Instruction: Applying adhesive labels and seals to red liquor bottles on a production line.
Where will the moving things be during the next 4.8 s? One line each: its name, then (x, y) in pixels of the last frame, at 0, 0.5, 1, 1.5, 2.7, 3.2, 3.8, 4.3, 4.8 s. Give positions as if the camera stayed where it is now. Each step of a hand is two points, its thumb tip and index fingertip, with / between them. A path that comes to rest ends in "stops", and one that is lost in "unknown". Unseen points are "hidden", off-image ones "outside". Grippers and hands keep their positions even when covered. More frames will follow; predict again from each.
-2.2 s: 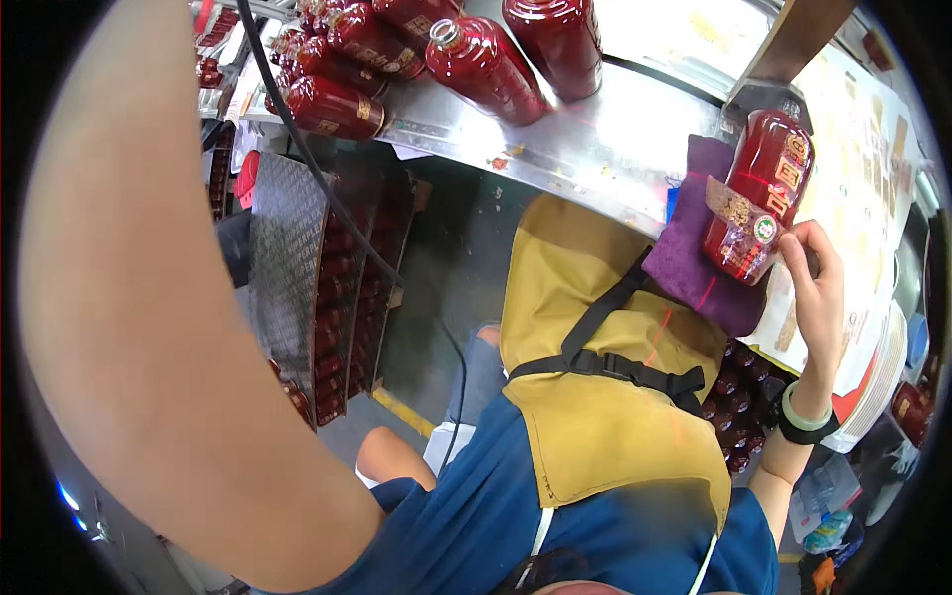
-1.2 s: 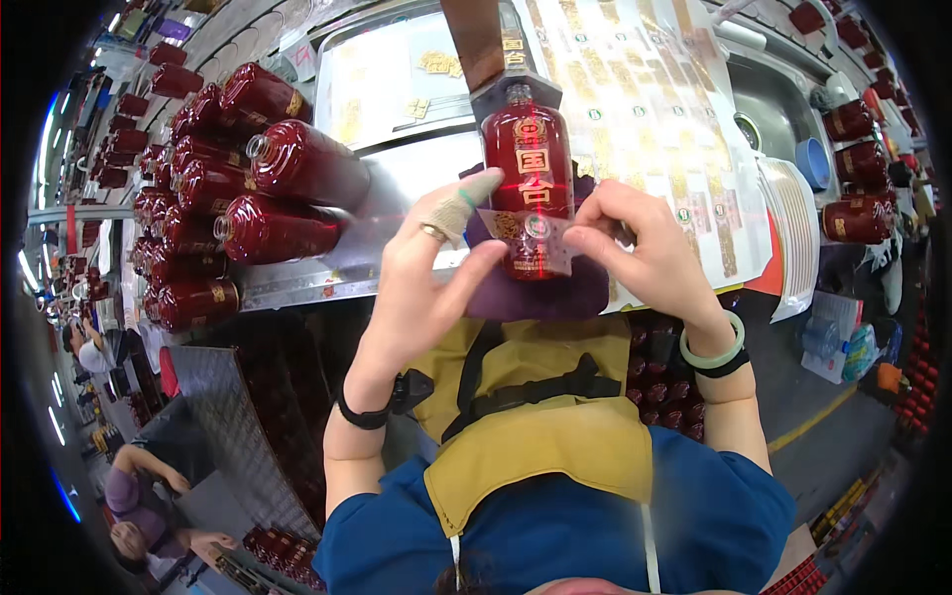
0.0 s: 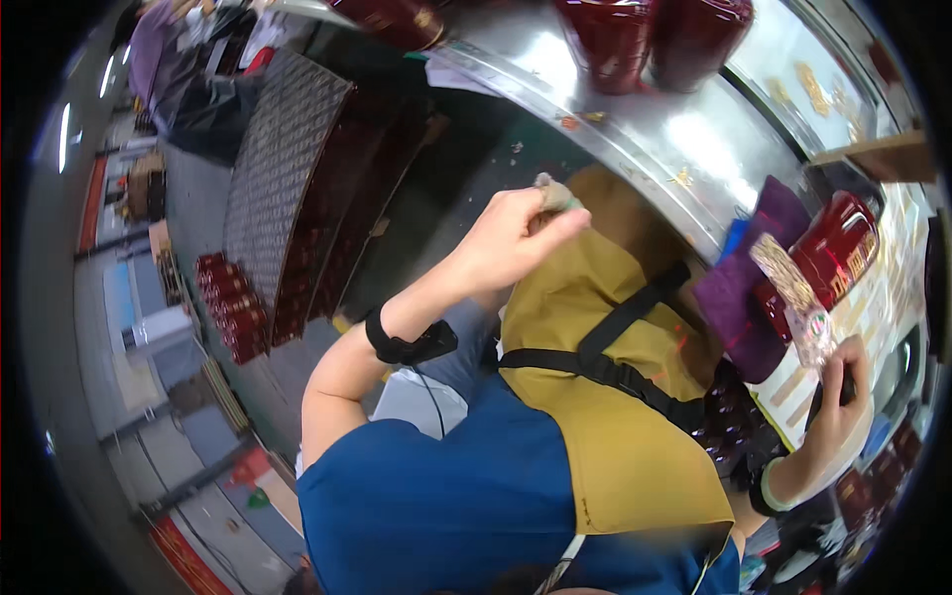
gold band label with green seal: (799, 303) (833, 318) (800, 313) (791, 332) (790, 289) stops
dark green scraper card: (845, 387) (839, 390) (832, 394) (824, 399) (818, 345) stops
left hand: (576, 225)/(576, 223) (555, 262)/(549, 281) (615, 239)/(618, 232) (772, 302)/(790, 294) (777, 256)/(787, 226) stops
right hand: (833, 359)/(830, 369) (866, 356)/(861, 358) (810, 354)/(814, 357) (806, 366)/(809, 365) (804, 314)/(802, 314) stops

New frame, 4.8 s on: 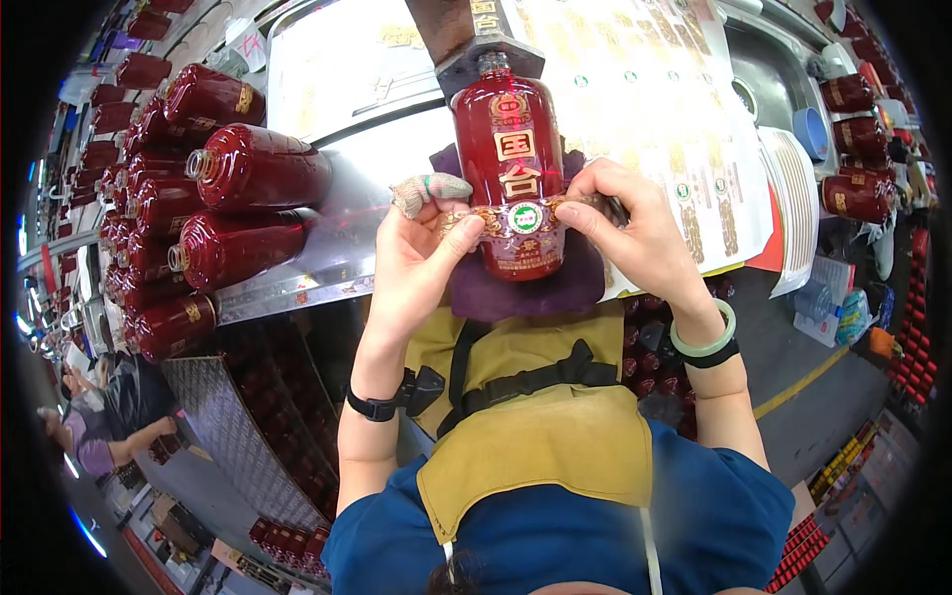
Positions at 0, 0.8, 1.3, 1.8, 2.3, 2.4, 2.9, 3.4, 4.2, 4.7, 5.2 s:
dark green scraper card: (610, 208) (607, 210) (638, 187) (623, 201) (603, 226) (598, 233) (597, 207) (617, 212) (654, 222) (591, 203) (588, 205)
left hand: (476, 223)/(461, 187) (478, 223)/(460, 187) (479, 222)/(462, 186) (472, 213)/(460, 181) (538, 289)/(483, 198) (535, 302)/(468, 192) (502, 231)/(468, 170) (430, 234)/(455, 170) (539, 256)/(495, 180) (507, 255)/(479, 200) (503, 258)/(472, 202)
right hand: (560, 214)/(569, 209) (559, 215)/(571, 209) (610, 176)/(618, 142) (634, 190)/(610, 170) (537, 253)/(575, 147) (540, 257)/(577, 150) (543, 233)/(565, 158) (590, 233)/(586, 205) (623, 211)/(629, 163) (540, 215)/(551, 159) (541, 216)/(548, 157)

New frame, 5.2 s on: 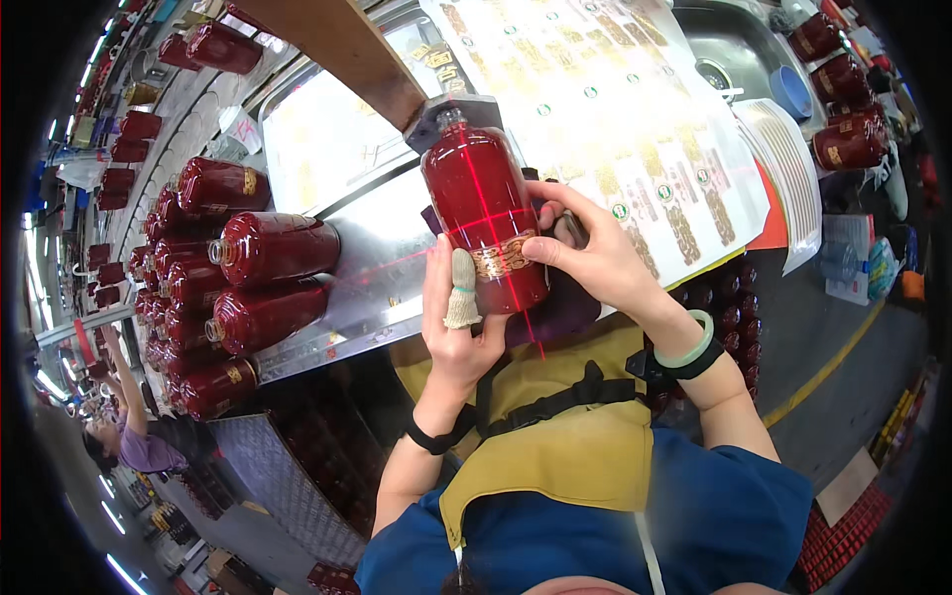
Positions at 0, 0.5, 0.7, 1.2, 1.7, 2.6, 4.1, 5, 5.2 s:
dark green scraper card: (568, 229) (573, 214) (548, 250) (591, 214) (577, 245) (551, 261) (519, 206) (530, 238) (513, 257)
left hand: (503, 293)/(460, 249) (538, 295)/(520, 236) (520, 288)/(475, 228) (512, 282)/(441, 217) (536, 300)/(435, 212) (464, 268)/(443, 214) (528, 286)/(438, 229) (512, 290)/(446, 233) (512, 292)/(444, 229)
right hand: (522, 250)/(525, 192) (584, 205)/(577, 175) (550, 230)/(546, 202) (588, 200)/(586, 181) (582, 226)/(578, 203) (548, 244)/(551, 222) (533, 241)/(516, 229) (545, 292)/(525, 291) (541, 290)/(520, 286)

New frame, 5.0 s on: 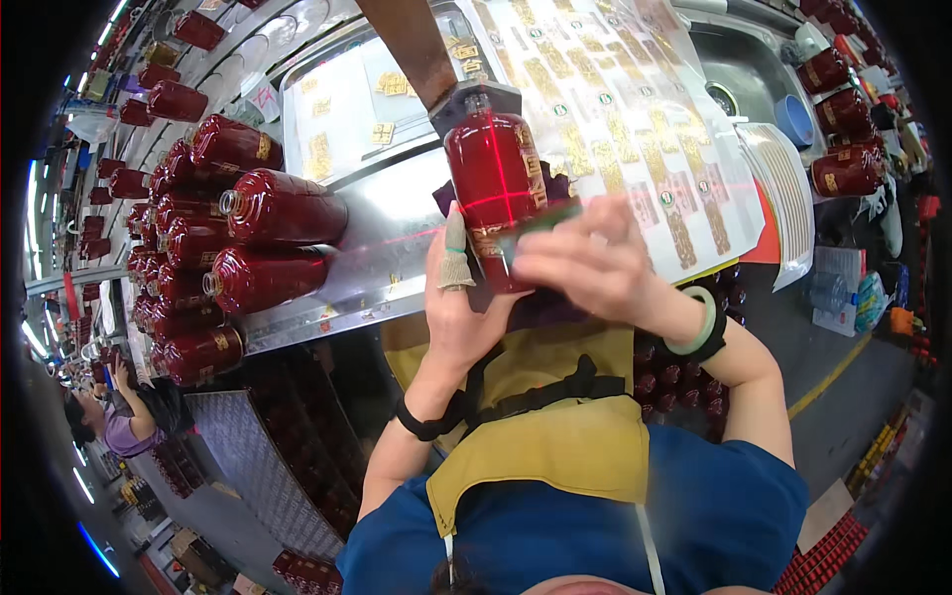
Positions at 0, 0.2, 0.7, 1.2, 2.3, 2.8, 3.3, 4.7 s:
gold band label with green seal: (494, 238) (505, 238) (511, 234) stops
dark green scraper card: (541, 222) (525, 237) (532, 302) (553, 290) (538, 311) (586, 252) (600, 245) (517, 265)
left hand: (515, 277)/(459, 213) (514, 279)/(457, 208) (512, 280)/(457, 206) (506, 254)/(460, 197) (517, 310)/(508, 243) (506, 282)/(502, 251) (499, 275)/(531, 256) (520, 277)/(467, 208)
right hand: (550, 276)/(533, 271) (548, 272)/(530, 263) (558, 305)/(537, 307) (575, 295)/(569, 288) (569, 300)/(572, 283) (593, 236)/(595, 219) (615, 228)/(610, 210) (558, 284)/(536, 270)

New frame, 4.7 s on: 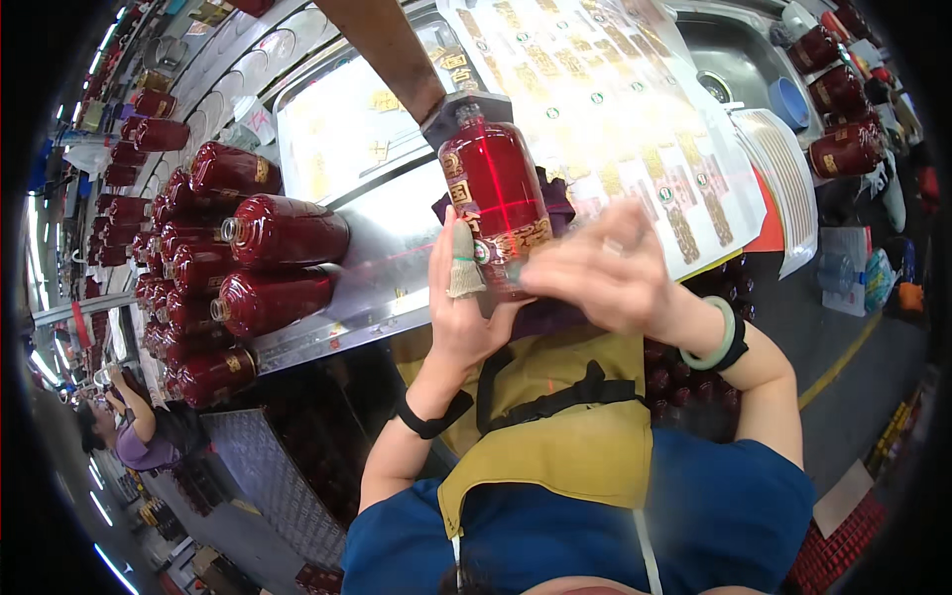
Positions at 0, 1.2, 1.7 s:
dark green scraper card: (518, 274) (579, 222) (553, 212)
left hand: (523, 284)/(464, 220) (527, 287)/(503, 227) (511, 280)/(473, 226)
right hand: (560, 290)/(536, 278) (580, 236)/(586, 209) (559, 211)/(562, 179)

